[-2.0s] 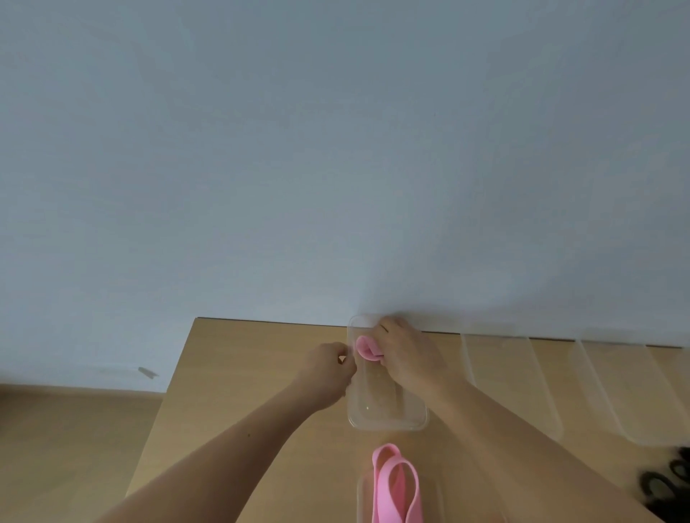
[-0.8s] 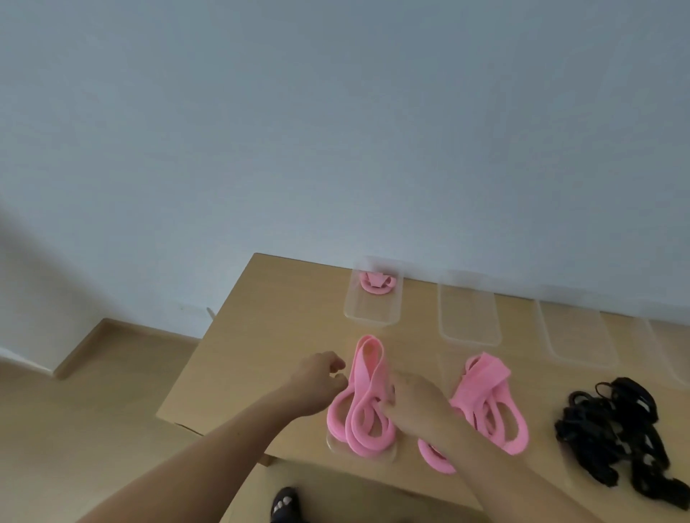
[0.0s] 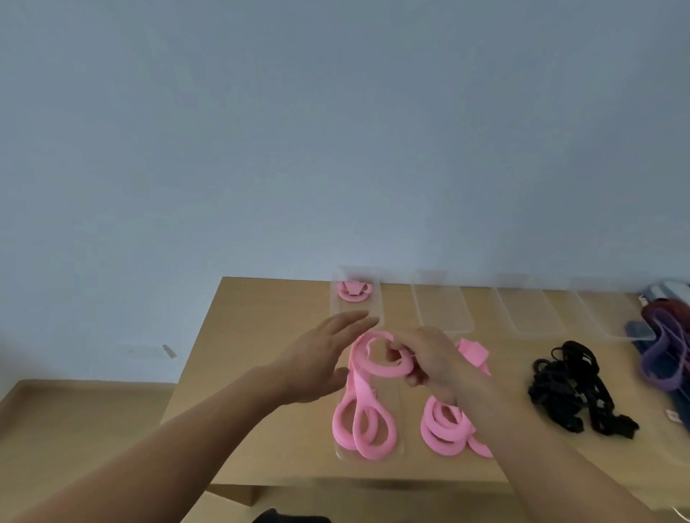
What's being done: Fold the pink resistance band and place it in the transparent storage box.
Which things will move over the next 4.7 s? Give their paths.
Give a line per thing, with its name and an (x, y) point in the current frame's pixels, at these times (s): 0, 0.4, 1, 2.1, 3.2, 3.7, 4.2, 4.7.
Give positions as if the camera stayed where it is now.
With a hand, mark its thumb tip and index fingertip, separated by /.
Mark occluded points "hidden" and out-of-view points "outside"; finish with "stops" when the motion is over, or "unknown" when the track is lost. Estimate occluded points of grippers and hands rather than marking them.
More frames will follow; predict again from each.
pink resistance band: (367, 383) (363, 344) (371, 332) (366, 340) (350, 333) (366, 314) (354, 334) (359, 329)
left hand: (350, 367)/(377, 315) (363, 293)/(379, 289) (368, 236)/(377, 261) (359, 267)/(368, 284) (347, 273)/(343, 267) (355, 272)/(354, 279) (356, 281)/(347, 266) (350, 295)/(349, 280)
right hand: (391, 348)/(389, 354) (406, 238)/(398, 279) (372, 219)/(368, 228) (356, 262)/(365, 262) (355, 267)/(356, 268) (361, 276)/(356, 261) (363, 272)/(356, 270) (353, 282)/(348, 269)

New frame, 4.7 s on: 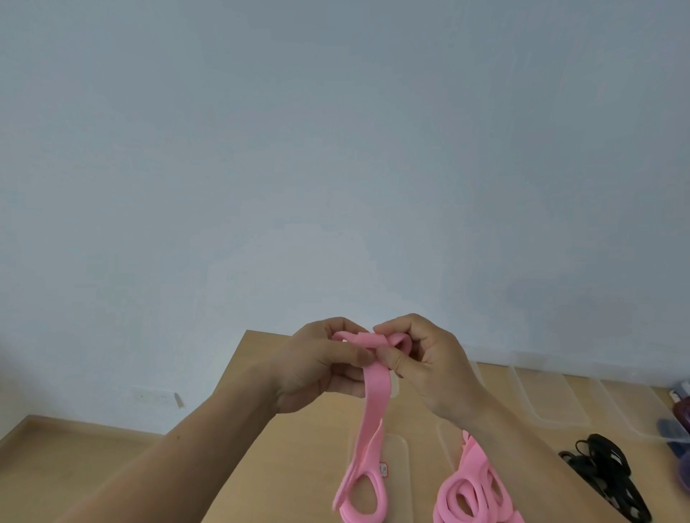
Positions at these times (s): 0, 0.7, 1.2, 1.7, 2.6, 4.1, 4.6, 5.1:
pink resistance band: (375, 397) (374, 396) (374, 389) (367, 410) (369, 403) (368, 384) (366, 383) (369, 395)
left hand: (373, 363)/(372, 348) (379, 360)/(374, 356) (378, 365)/(367, 352) (374, 357)/(365, 356) (375, 374)/(370, 361) (371, 378)/(380, 371) (371, 369)/(364, 362) (375, 378)/(365, 353)
right hand: (376, 351)/(373, 338) (376, 367)/(375, 350) (377, 353)/(379, 349) (367, 357)/(373, 344) (374, 362)/(373, 352) (369, 360)/(375, 350) (359, 380)/(369, 352) (371, 354)/(369, 364)

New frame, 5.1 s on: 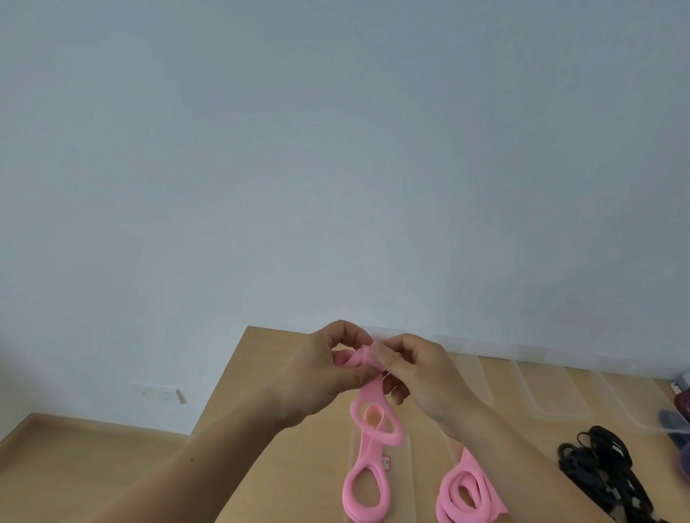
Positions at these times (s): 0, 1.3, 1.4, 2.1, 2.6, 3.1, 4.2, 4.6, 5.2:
pink resistance band: (371, 388) (376, 386) (377, 386) (368, 374) (370, 368) (381, 365) (336, 396) (372, 365) (361, 359)
left hand: (377, 371)/(366, 347) (378, 390)/(372, 365) (376, 395)/(373, 363) (372, 377)/(370, 362) (381, 375)/(376, 355) (371, 361)/(368, 337) (336, 383)/(332, 386) (341, 365)/(337, 367) (347, 371)/(349, 372)
right hand: (373, 347)/(371, 358) (378, 357)/(375, 373) (374, 365)/(374, 368) (371, 384)/(376, 357) (380, 359)/(378, 353) (376, 375)/(381, 348) (339, 403)/(342, 386) (378, 373)/(381, 361) (380, 379)/(368, 364)

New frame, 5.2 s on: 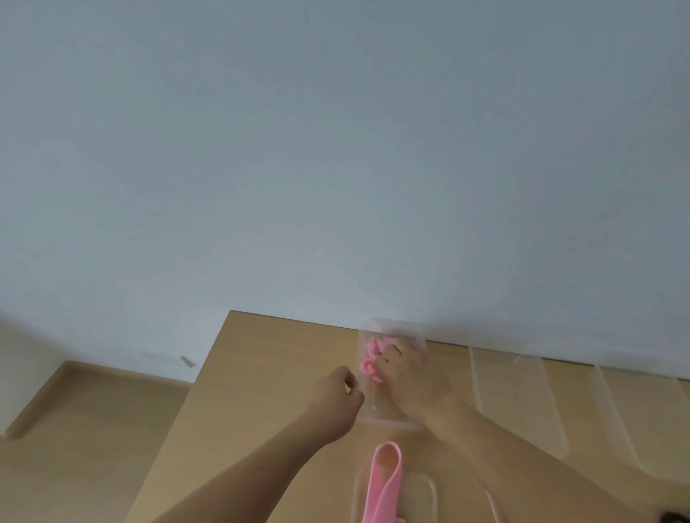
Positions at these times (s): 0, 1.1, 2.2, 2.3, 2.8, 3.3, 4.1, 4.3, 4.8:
pink resistance band: (373, 366) (384, 365) (387, 401) stops
pink resistance band: (383, 487) (383, 487) (383, 487) (383, 487) (386, 497) (374, 517) (376, 508) (375, 505) (366, 510)
left hand: (351, 390)/(354, 391) (366, 390)/(373, 365) (326, 446)/(337, 410) (322, 478)/(335, 440) outside/(342, 501) outside/(385, 521) (330, 460)/(365, 518) (341, 469)/(376, 520) outside/(344, 516)
right hand: (397, 396)/(382, 376) (383, 376)/(390, 354) (384, 463)/(383, 442) (375, 508)/(383, 494) outside (399, 514)/(384, 514) (365, 468)/(371, 469) (353, 493)/(351, 499) (371, 489)/outside

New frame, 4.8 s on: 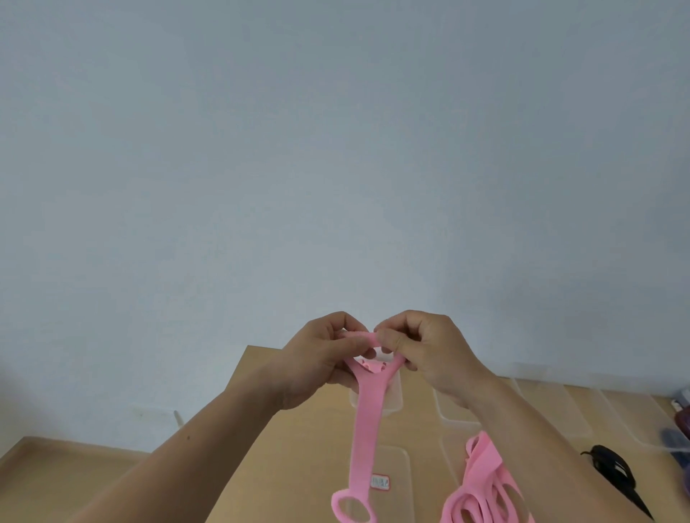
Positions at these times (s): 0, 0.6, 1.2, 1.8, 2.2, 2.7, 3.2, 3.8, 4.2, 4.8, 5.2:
pink resistance band: (368, 421) (376, 425) (363, 391) (365, 423) (369, 396) (359, 406) (369, 408) (361, 386) (358, 414) (364, 390) (366, 402)
left hand: (374, 342)/(368, 346) (365, 351)/(379, 364) (362, 355)/(364, 347) (359, 360)/(369, 370) (367, 362)/(362, 351) (362, 358)/(354, 346) (363, 376)/(365, 361) (357, 370)/(357, 354) (359, 377)/(355, 367) (360, 371)/(361, 356) (363, 382)/(355, 360)
right hand: (379, 330)/(376, 338) (380, 349)/(376, 347) (372, 345)/(377, 339) (379, 357)/(375, 358) (384, 363)/(372, 361) (364, 343)/(365, 342) (367, 358)/(365, 352) (367, 350)/(367, 352) (363, 361)/(369, 353) (374, 359)/(372, 361) (369, 361)/(372, 357)

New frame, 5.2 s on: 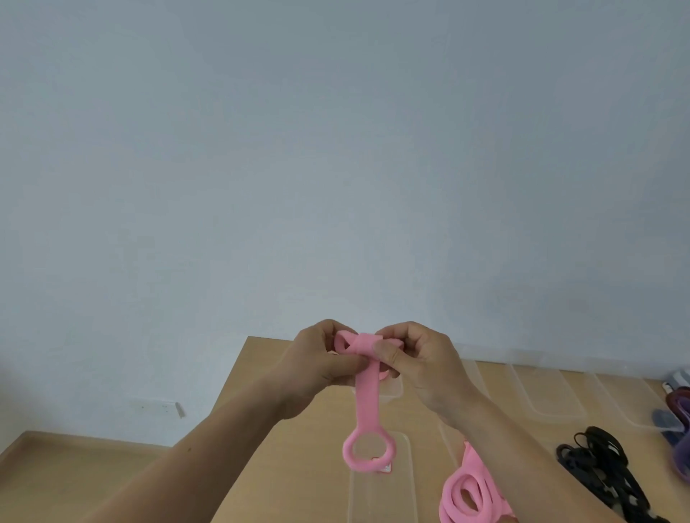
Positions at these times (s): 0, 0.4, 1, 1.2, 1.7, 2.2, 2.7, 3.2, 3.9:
pink resistance band: (368, 388) (363, 398) (371, 378) (379, 378) (368, 390) (364, 386) (361, 382) (356, 371) (367, 373)
left hand: (366, 366)/(358, 346) (371, 355)/(363, 352) (366, 364)/(360, 346) (370, 357)/(364, 336) (371, 347)/(367, 354) (367, 365)/(362, 345) (362, 369)/(358, 360) (357, 366)/(350, 348) (363, 354)/(366, 365)
right hand: (372, 346)/(375, 343) (368, 359)/(368, 345) (366, 342)/(370, 345) (369, 340)/(375, 329) (362, 362)/(370, 340) (368, 344)/(368, 347) (357, 357)/(361, 338) (363, 342)/(363, 340) (364, 377)/(370, 347)

